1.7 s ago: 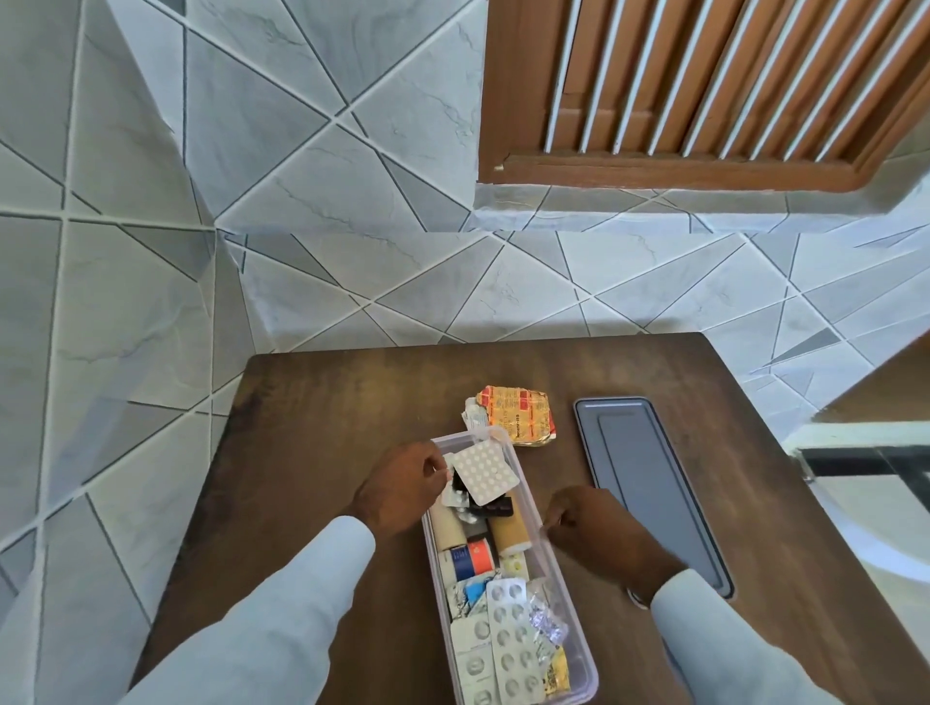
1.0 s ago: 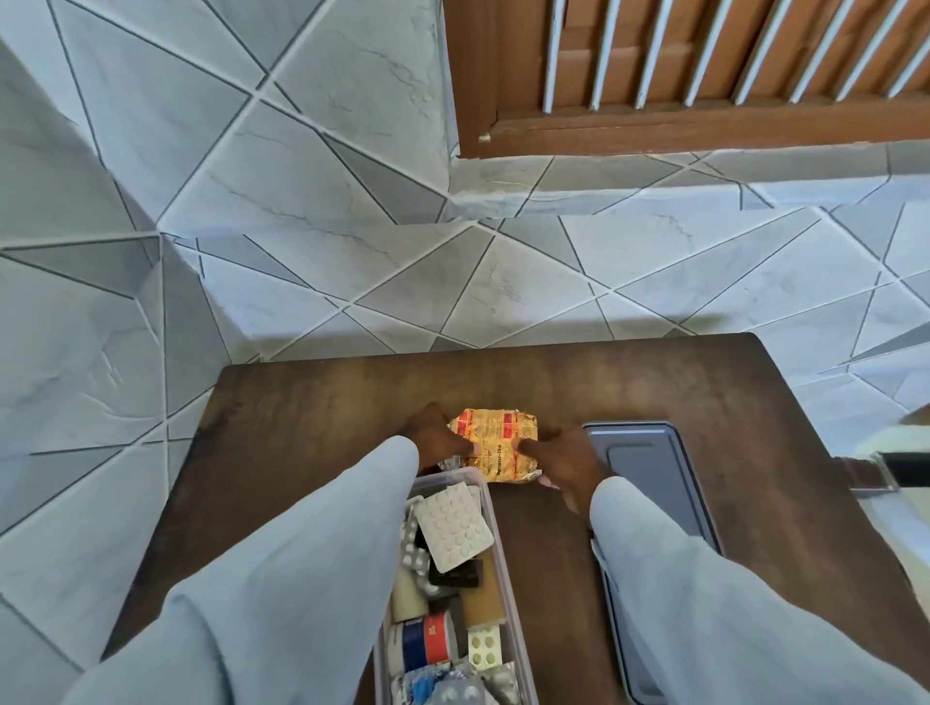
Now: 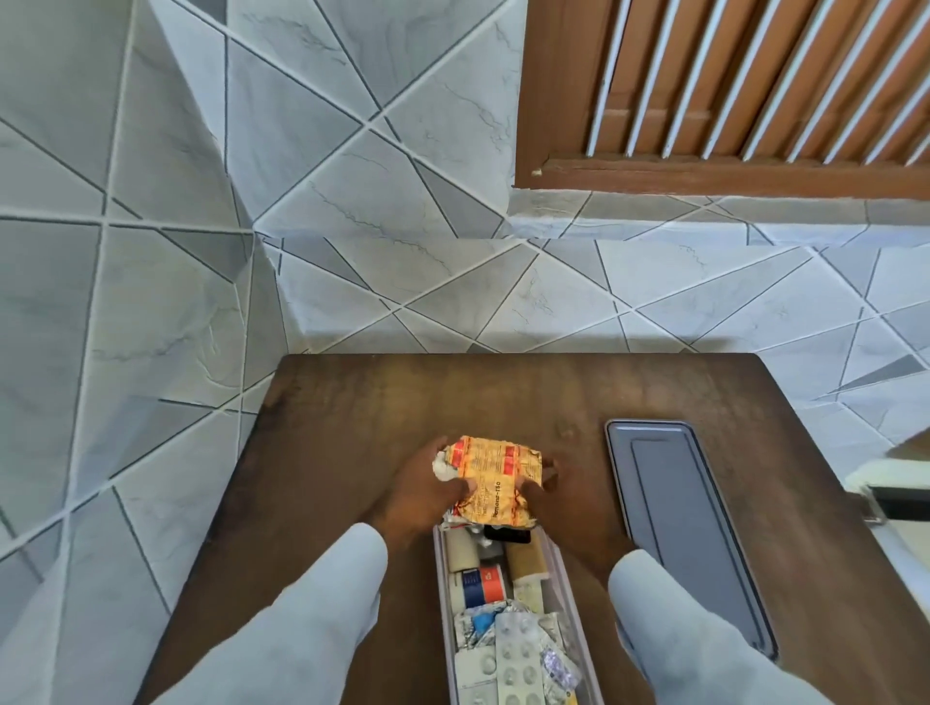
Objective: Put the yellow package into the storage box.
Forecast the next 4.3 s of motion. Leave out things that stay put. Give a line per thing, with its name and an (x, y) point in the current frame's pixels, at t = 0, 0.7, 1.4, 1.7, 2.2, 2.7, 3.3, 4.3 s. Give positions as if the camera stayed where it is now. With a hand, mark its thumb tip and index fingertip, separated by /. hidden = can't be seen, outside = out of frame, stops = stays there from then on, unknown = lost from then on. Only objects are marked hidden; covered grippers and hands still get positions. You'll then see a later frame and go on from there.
yellow foil medicine package: (493, 480) (477, 506) (473, 507) (481, 510) (501, 564) (505, 572) (538, 592) (554, 557)
white blister pack with red stripe: (445, 465) (511, 462) (503, 461) (498, 460) (485, 484) stops
left hand: (474, 484)/(458, 441) (452, 492)/(450, 463) (444, 488)/(439, 458) (453, 496)/(449, 462) (470, 540)/(462, 509) (483, 589)/(474, 533) (488, 593)/(479, 548) (482, 595)/(474, 518)
right hand: (518, 476)/(521, 469) (506, 496)/(512, 487) (498, 504)/(501, 496) (510, 503)/(509, 480) (532, 539)/(533, 524) (508, 593)/(517, 546) (559, 552)/(561, 563) (589, 553)/(569, 543)

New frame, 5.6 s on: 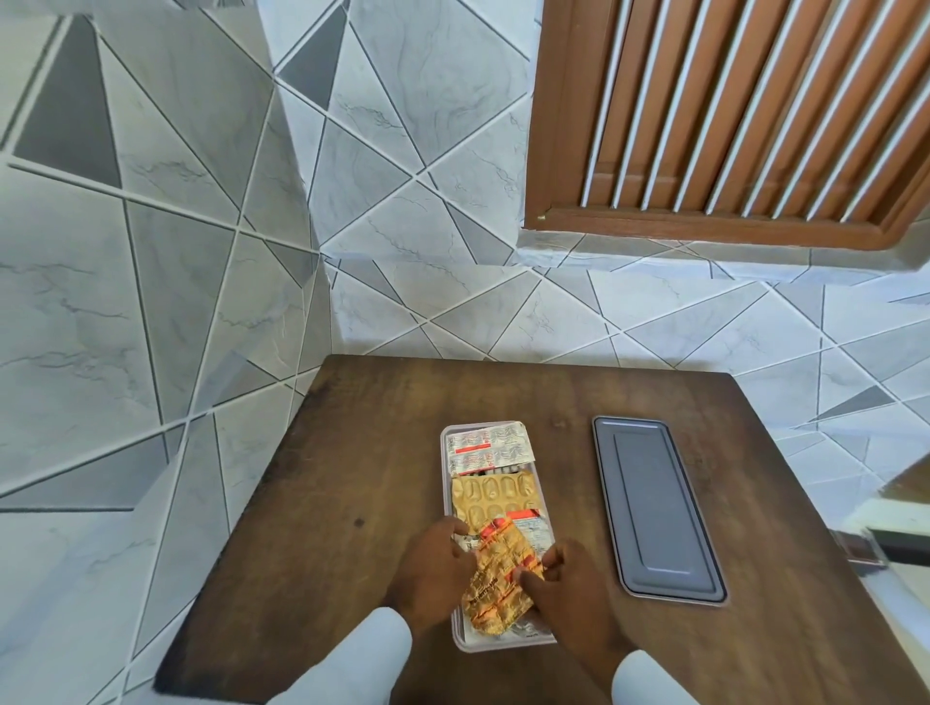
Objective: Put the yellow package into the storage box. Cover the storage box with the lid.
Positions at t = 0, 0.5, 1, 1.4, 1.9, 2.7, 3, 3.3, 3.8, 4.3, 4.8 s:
grey plastic lid: (655, 504) (655, 504) (655, 504) (655, 504) (655, 504) (655, 504) (655, 504) (655, 504) (647, 507) (536, 458) (549, 473)
left hand: (477, 543)/(473, 533) (494, 559)/(473, 503) (491, 561)/(473, 502) (488, 551)/(472, 501) (489, 539)/(475, 500) (483, 490)/(463, 453) (485, 477)/(470, 441) (457, 453)/(450, 439) (472, 464)/(469, 451) (454, 439)/(465, 440) (427, 464)/(435, 461)
right hand: (518, 566)/(541, 564) (497, 579)/(517, 571) (486, 589)/(513, 558) (493, 580)/(517, 549) (503, 549)/(510, 520) (492, 486)/(512, 450) (508, 466)/(514, 435) (636, 517)/(673, 518) (646, 536)/(705, 550) (552, 497)/(555, 474) (504, 521)/(512, 488)

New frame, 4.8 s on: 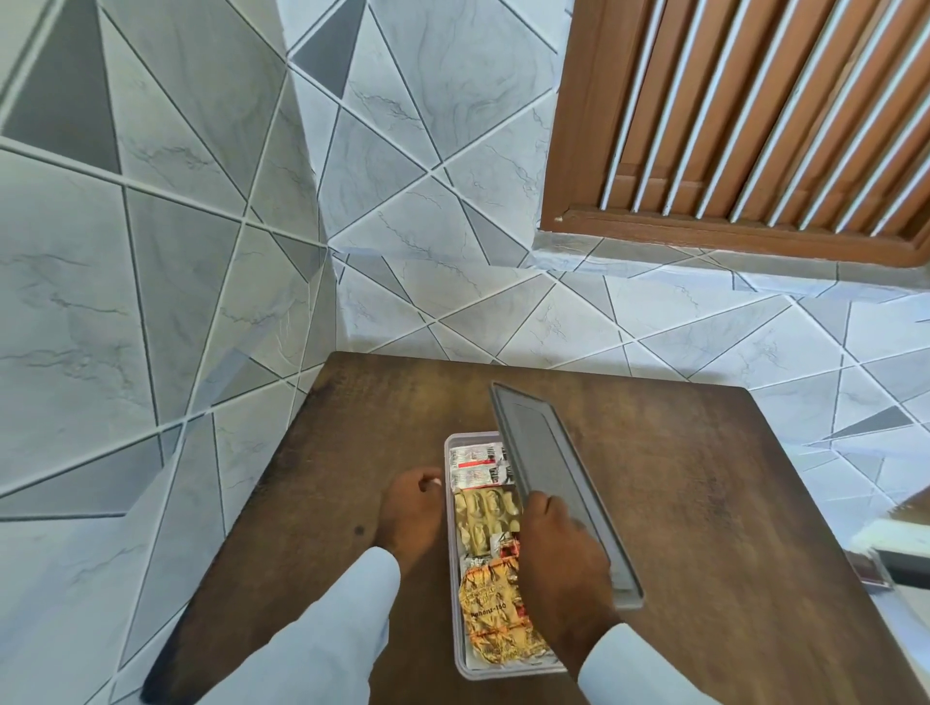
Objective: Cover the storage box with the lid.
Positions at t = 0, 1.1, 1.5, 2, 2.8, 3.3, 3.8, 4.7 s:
clear plastic storage box: (498, 552) (498, 552) hidden hidden (490, 609) (488, 609) hidden hidden
grey plastic lid: (562, 491) (503, 537) (504, 546) (503, 547) (490, 564) (489, 549) (488, 551) (490, 564)
left hand: (433, 475)/(441, 472) (454, 494)/(433, 474) (452, 501)/(432, 484) (453, 512)/(456, 500) (452, 500)/(444, 478) (456, 497)/(431, 491) (514, 518)/(505, 468) (507, 536)/(486, 483)
right hand: (514, 543)/(523, 507) (555, 531)/(552, 531) (557, 537)/(550, 534) (551, 521)/(548, 543) (491, 497)/(504, 500) (530, 484)/(550, 502) (523, 520)/(543, 480) (528, 544)/(558, 500)

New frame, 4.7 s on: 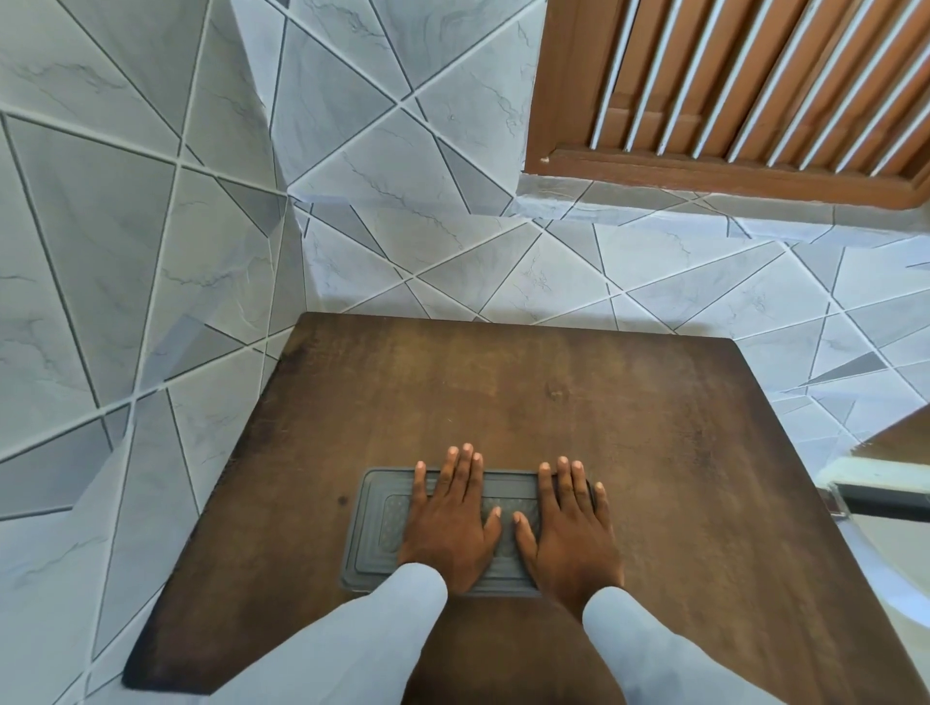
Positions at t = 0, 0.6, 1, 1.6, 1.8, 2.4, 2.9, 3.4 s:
clear plastic storage box: hidden hidden hidden (476, 586) (476, 585) (477, 586) (499, 485) (512, 486)
grey plastic lid: (480, 531) (481, 529) (479, 528) (477, 528) (478, 525) (478, 526) (500, 439) (510, 438)
left hand: (496, 502)/(473, 449) (498, 529)/(479, 465) (436, 512)/(411, 458) (358, 474)/(354, 493) (356, 472)/(359, 496) (350, 481)/(347, 492) (387, 425)/(394, 421) (463, 440)/(446, 398)
right hand: (518, 510)/(547, 463) (523, 511)/(549, 461) (528, 508)/(554, 464) (594, 479)/(598, 507) (596, 476)/(595, 510) (597, 481)/(594, 506) (602, 440)/(590, 447) (562, 444)/(585, 417)

